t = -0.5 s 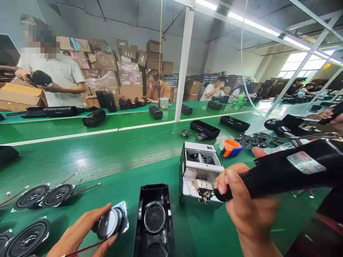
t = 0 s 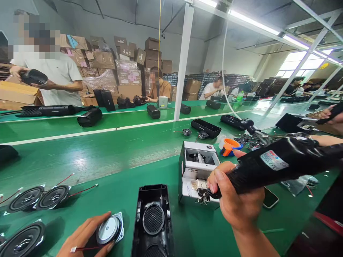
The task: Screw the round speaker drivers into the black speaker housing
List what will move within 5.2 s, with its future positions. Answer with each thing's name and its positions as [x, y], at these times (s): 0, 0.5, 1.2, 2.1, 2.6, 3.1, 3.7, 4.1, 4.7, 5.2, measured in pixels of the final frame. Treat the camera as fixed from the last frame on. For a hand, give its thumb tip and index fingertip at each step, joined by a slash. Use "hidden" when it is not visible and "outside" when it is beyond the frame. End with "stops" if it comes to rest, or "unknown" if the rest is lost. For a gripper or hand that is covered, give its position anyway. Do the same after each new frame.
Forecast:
black electric screwdriver: [268, 166] [249, 180] [206, 155] [184, 160] [180, 165] [175, 166] [271, 173] [232, 197] [204, 190] [206, 196]
right hand: [216, 168]/[228, 159] [213, 183]/[222, 164] [171, 167]/[178, 153] [160, 172]/[163, 165] [155, 181]/[162, 165] [153, 181]/[161, 177] [216, 168]/[232, 155] [206, 189]/[222, 164] [169, 197]/[182, 174] [169, 201]/[180, 180]

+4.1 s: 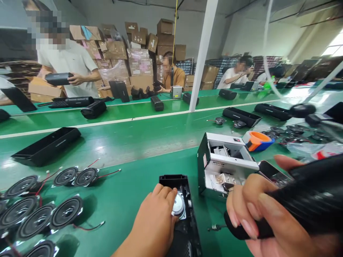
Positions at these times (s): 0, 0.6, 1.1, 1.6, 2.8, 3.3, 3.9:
black electric screwdriver: [297, 200] [245, 186] [249, 193] [225, 176] outside [307, 157] [271, 220]
left hand: [169, 216]/[177, 192] [174, 213]/[178, 202] [172, 214]/[178, 197] [172, 214]/[182, 198] [213, 198]/[218, 202] [209, 160]/[216, 147] [166, 217]/[180, 193]
right hand: [257, 186]/[275, 159] [200, 189]/[213, 166] [199, 193]/[211, 173] [192, 184]/[201, 167] [316, 174]/outside [251, 167]/[264, 153] [230, 203]/[252, 172]

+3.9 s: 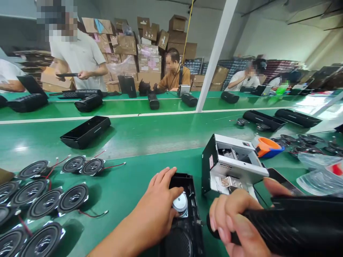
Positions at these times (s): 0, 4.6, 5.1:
black electric screwdriver: [289, 227] outside [296, 177]
right hand: [243, 206]/[268, 176] [301, 176]/[336, 164] [254, 177]/[265, 161]

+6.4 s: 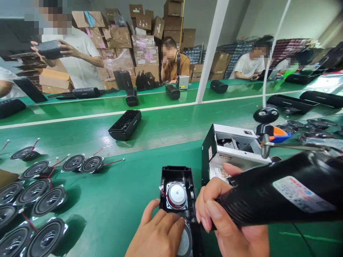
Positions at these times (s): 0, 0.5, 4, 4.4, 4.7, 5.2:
black electric screwdriver: [279, 196] [264, 195] hidden hidden hidden [304, 170]
black speaker housing: [178, 212] [178, 212] [185, 203] [183, 187] [172, 203] [157, 218]
round speaker driver: [176, 195] [176, 195] [180, 186] [171, 202] [163, 215] [149, 239]
round speaker driver: [183, 240] [184, 241] hidden hidden [175, 224] [158, 208]
left hand: [181, 232]/[184, 223] [184, 247]/[184, 224] [195, 232]/[197, 218] [192, 206]/[205, 204] [182, 200]/[180, 199] [141, 196]/[145, 187]
right hand: [214, 197]/[226, 168] [201, 201]/[212, 175] unknown

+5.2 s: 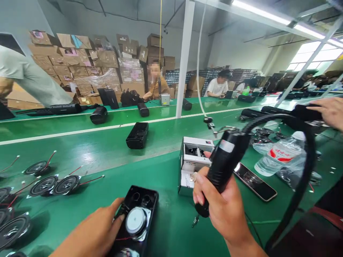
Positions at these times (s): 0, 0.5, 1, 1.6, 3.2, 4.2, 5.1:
black electric screwdriver: [222, 166] [220, 167] [199, 168] [251, 170] [219, 200] [208, 177] [173, 165]
black speaker housing: [134, 228] [156, 229] [156, 228] [162, 222] [155, 227] [155, 226] [157, 230]
round speaker driver: [126, 254] [155, 253] [155, 252] hidden [152, 251] [154, 248] [157, 255]
round speaker driver: [137, 221] [157, 220] [156, 223] [161, 223] [154, 220] stops
left hand: [120, 210]/[125, 202] [140, 222]/[143, 202] [138, 225]/[144, 203] [155, 215]/[160, 216] [147, 197]/[152, 186] [145, 201]/[150, 188] [144, 200]/[148, 188]
right hand: [199, 170]/[206, 158] [180, 172]/[196, 151] [165, 180]/[167, 184] [221, 158]/[246, 141] [198, 191]/[225, 166] [168, 185]/[173, 176] [152, 189]/[162, 178]

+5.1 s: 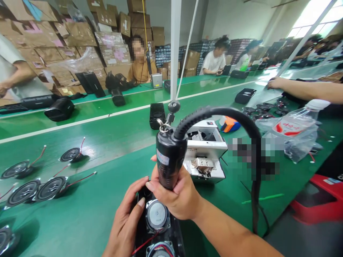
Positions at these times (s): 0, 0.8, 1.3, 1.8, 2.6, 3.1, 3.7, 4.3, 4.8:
black electric screwdriver: [169, 157] [274, 138] [239, 177] [204, 217] [213, 199] [283, 207] [270, 140] [222, 223] [220, 193]
black speaker housing: [158, 225] [155, 215] [154, 227] [153, 230] [154, 230] [154, 220] [155, 225] [155, 231] [156, 229]
round speaker driver: [161, 252] [162, 240] [155, 256] outside outside [159, 246] [157, 253] outside outside
round speaker driver: [157, 214] [153, 209] [151, 212] [150, 212] [152, 211] [153, 209] [152, 211] stops
left hand: [141, 196]/[144, 182] [154, 224]/[167, 217] [145, 220]/[151, 224] [147, 219]/[151, 225] [149, 216]/[153, 223] [141, 211]/[149, 217] [139, 210]/[149, 221] [141, 213]/[149, 222] [142, 213]/[150, 221]
right hand: [146, 189]/[157, 173] [209, 153]/[227, 134] unknown

